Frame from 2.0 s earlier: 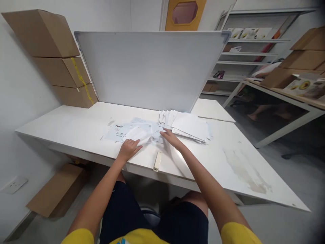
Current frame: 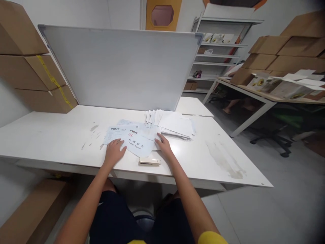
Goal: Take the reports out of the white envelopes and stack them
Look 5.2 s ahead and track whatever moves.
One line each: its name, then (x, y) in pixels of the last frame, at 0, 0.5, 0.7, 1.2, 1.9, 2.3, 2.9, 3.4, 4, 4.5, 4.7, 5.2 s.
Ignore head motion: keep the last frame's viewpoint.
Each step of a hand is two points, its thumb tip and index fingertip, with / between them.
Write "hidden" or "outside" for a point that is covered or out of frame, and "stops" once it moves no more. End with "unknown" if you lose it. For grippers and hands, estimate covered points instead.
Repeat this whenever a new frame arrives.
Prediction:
PONY testing report with red stamp: (140, 141) (143, 138) (144, 137) (140, 137) (140, 139) (154, 131) (173, 186) (161, 203) (173, 199) (175, 187) (178, 186) (176, 173)
cream stapler: (149, 162) (149, 162) (149, 162) (149, 162) (149, 162) (149, 162) (144, 159) (150, 161) (151, 158) (151, 156) (151, 158) (154, 162)
left hand: (125, 146)/(124, 142) (128, 149)/(131, 144) (128, 149)/(131, 144) (123, 145)/(122, 141) (125, 145)/(126, 144) (127, 146)/(127, 147) (147, 163)/(148, 152) (148, 165)/(150, 152) (153, 162)/(149, 149) (155, 156)/(153, 145) (158, 157)/(158, 148) (156, 157)/(161, 152)
right hand: (155, 139)/(156, 133) (155, 141)/(158, 131) (155, 141)/(159, 130) (156, 142)/(154, 138) (156, 144)/(153, 137) (165, 143)/(164, 141) (188, 197)/(189, 187) (181, 211)/(178, 197) (197, 211)/(194, 198) (197, 198)/(193, 186) (202, 196)/(196, 185) (197, 184)/(194, 176)

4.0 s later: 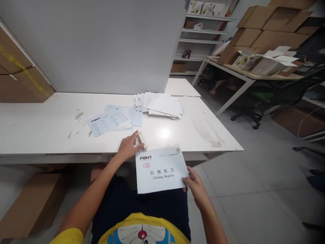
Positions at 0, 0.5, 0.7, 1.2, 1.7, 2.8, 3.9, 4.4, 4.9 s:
PONY testing report with red stamp: (161, 170) (163, 161) (166, 161) (164, 152) (171, 138) (167, 104) stops
pale blue PONY report form: (102, 125) (102, 125) (102, 125) (102, 125) (102, 125) (105, 125) (144, 115) (150, 110) (154, 109)
left hand: (143, 144)/(139, 132) (144, 138)/(142, 128) (147, 138)/(147, 130) (146, 138)/(150, 134) (146, 139)/(148, 130) (145, 142)/(148, 131) (134, 121)/(128, 116) (137, 116)/(137, 115) (138, 117)/(137, 116)
right hand: (182, 177)/(180, 168) (183, 167)/(179, 159) (186, 166)/(182, 157) (182, 156)/(180, 151) (189, 142)/(187, 138) (119, 120)/(123, 111) (161, 117)/(162, 115) (164, 115)/(165, 113) (168, 115)/(167, 113)

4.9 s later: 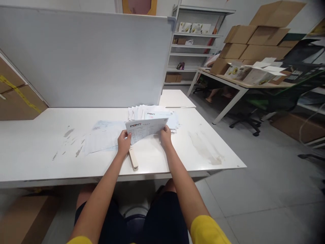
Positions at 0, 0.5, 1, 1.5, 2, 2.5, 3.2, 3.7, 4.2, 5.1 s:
pale blue PONY report form: (146, 129) (149, 131) (162, 186) (160, 182) (157, 178) (156, 180) (160, 172) (160, 172) (155, 123) (156, 119)
left hand: (130, 134)/(130, 133) (129, 134)/(130, 134) (134, 138)/(136, 137) (138, 145)/(140, 146) (140, 145)/(142, 148) (140, 145)/(143, 147) (142, 147)/(144, 149) stops
right hand: (162, 131)/(162, 128) (164, 130)/(164, 129) (184, 178)/(184, 177) (182, 177)/(181, 173) (180, 166)/(179, 159) (145, 176)/(134, 169) (144, 172)/(137, 167) (183, 175)/(171, 165) (159, 125)/(161, 120) (126, 125)/(125, 123)

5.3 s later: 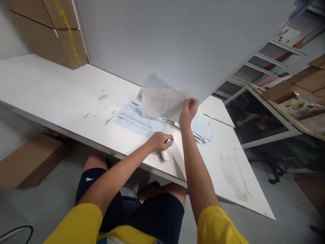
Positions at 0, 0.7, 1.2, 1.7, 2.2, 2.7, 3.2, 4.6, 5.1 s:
white sheets with faint table: (164, 103) (190, 133) (189, 128) (188, 129) (203, 146) (180, 183) (180, 170) (194, 122) (196, 121)
cream stapler: (162, 154) (161, 149) (161, 149) (161, 149) (162, 147) (165, 149) (164, 150) (160, 155) (159, 155)
left hand: (172, 142)/(172, 143) (168, 128)/(168, 128) (166, 126)/(167, 121) (166, 127)/(168, 124) (166, 127)/(169, 124) (172, 135)/(173, 138) (174, 147)/(173, 151) (169, 146)/(172, 148) (170, 145)/(171, 148)
right hand: (187, 103)/(187, 102) (205, 136)/(207, 134) (206, 136)/(204, 135) (199, 137)/(198, 136) (213, 161)/(209, 159) (203, 192)/(198, 186) (206, 178)/(206, 167) (197, 135)/(201, 131) (181, 126)/(181, 122)

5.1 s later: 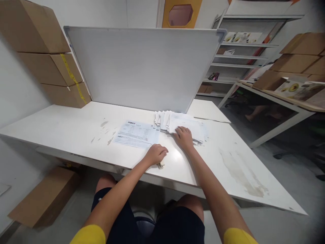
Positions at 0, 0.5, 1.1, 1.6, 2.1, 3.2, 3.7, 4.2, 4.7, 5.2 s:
pale blue PONY report form: (138, 131) (136, 131) (137, 131) (139, 130) (141, 128) (143, 131) (141, 128) (145, 137) (148, 133) (175, 145)
left hand: (165, 152)/(168, 154) (166, 153)/(167, 155) (125, 138)/(121, 134) (129, 141)/(128, 135) (130, 142)/(134, 138) (131, 141)/(127, 132) (132, 140)/(130, 136) (129, 140)/(130, 134) (131, 140)/(133, 137) (133, 139)/(128, 133)
right hand: (174, 133)/(174, 130) (153, 137)/(151, 132) (149, 143)/(152, 133) (155, 136)/(156, 131) (157, 134)/(159, 128) (164, 133)/(163, 137) (162, 133)/(160, 133) (159, 138)/(156, 135) (161, 136)/(160, 136) (194, 161)/(193, 158)

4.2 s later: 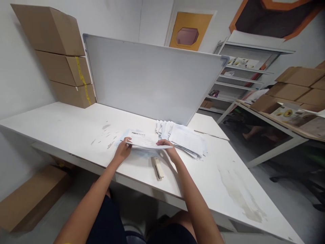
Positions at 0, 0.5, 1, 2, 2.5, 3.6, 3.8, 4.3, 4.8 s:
pale blue PONY report form: (149, 144) (152, 140) (178, 152) (184, 200) (180, 186) stops
cream stapler: (157, 168) (157, 168) (157, 168) (159, 162) (158, 162) stops
left hand: (130, 145)/(132, 139) (132, 145)/(134, 143) (134, 144)/(130, 137) (156, 175)/(167, 167) (159, 185)/(168, 170) (158, 179)/(166, 169) stops
right hand: (160, 147)/(158, 143) (162, 144)/(162, 144) (194, 174)/(193, 171) (212, 225)/(204, 208) (203, 207)/(207, 197) (162, 186)/(162, 170) stops

